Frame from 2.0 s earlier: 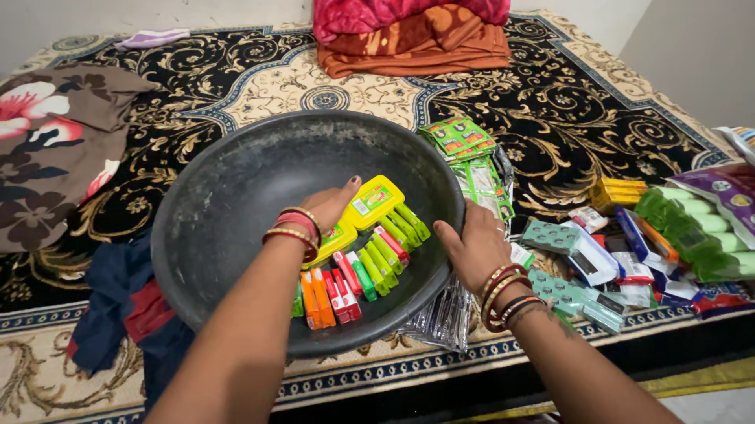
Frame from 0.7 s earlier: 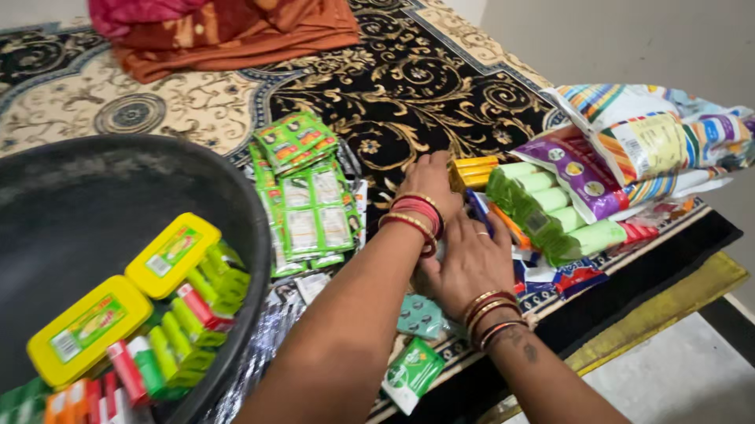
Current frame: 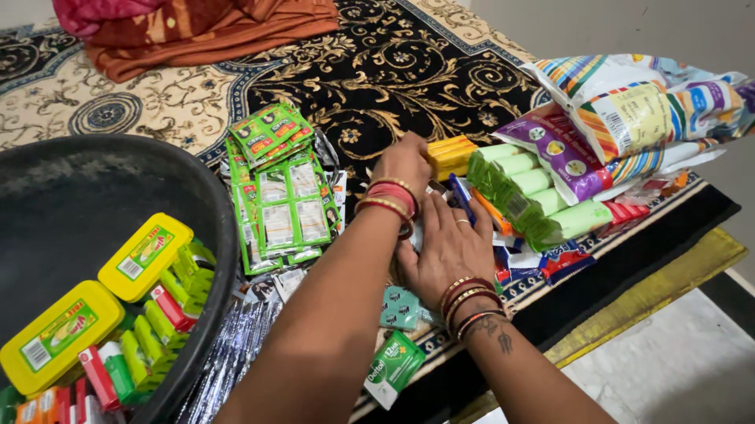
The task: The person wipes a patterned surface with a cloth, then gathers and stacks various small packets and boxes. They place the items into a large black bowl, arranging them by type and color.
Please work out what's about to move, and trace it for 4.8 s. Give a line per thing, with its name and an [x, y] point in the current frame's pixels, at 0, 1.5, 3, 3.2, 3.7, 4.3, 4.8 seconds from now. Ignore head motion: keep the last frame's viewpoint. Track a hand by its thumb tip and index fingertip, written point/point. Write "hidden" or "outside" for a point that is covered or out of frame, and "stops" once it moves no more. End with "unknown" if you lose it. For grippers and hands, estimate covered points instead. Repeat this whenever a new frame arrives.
stack of yellow boxes: [449, 157] [446, 159] outside outside hidden hidden outside
left hand: [430, 169]/[421, 141] [442, 183]/[431, 149] [14, 377]/[20, 358] outside/[10, 395] outside/[42, 408] outside/[30, 352] outside/[79, 343]
right hand: [402, 242]/[430, 193] [401, 245]/[429, 197] outside/[146, 389] outside/[140, 395] outside/[144, 392] outside/[178, 422] outside/[153, 404]

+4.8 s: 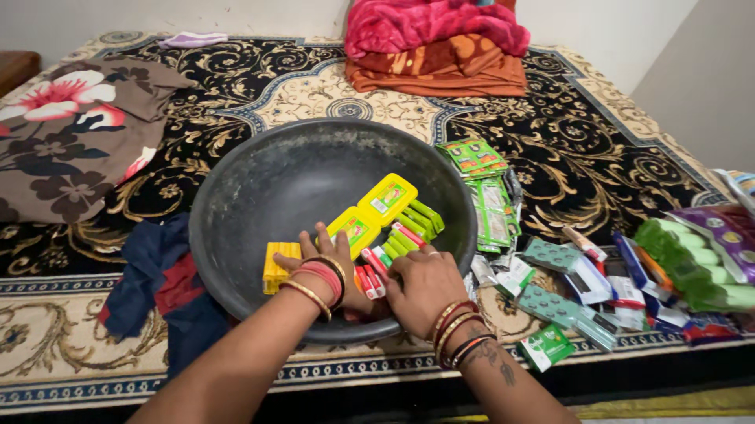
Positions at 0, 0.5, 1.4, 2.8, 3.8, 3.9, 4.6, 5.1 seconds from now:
white striped detergent bag: [741, 188] [741, 188] outside [322, 174] [308, 185] stops
purple and orange sunburst detergent bag: [722, 233] [722, 233] [722, 233] [722, 233] [722, 233] [722, 233] [722, 233] outside
left hand: [376, 307]/[340, 231] [530, 255]/[510, 204] outside/[729, 187] [287, 192]/[263, 179] [362, 214]/[358, 185] [364, 218]/[358, 191] [523, 197]/[512, 166] [754, 246]/outside
right hand: [388, 282]/[395, 278] [561, 268]/[587, 228] outside [384, 170]/[388, 160] [454, 217]/[450, 168] [456, 218]/[452, 170] [565, 240]/[590, 204] outside

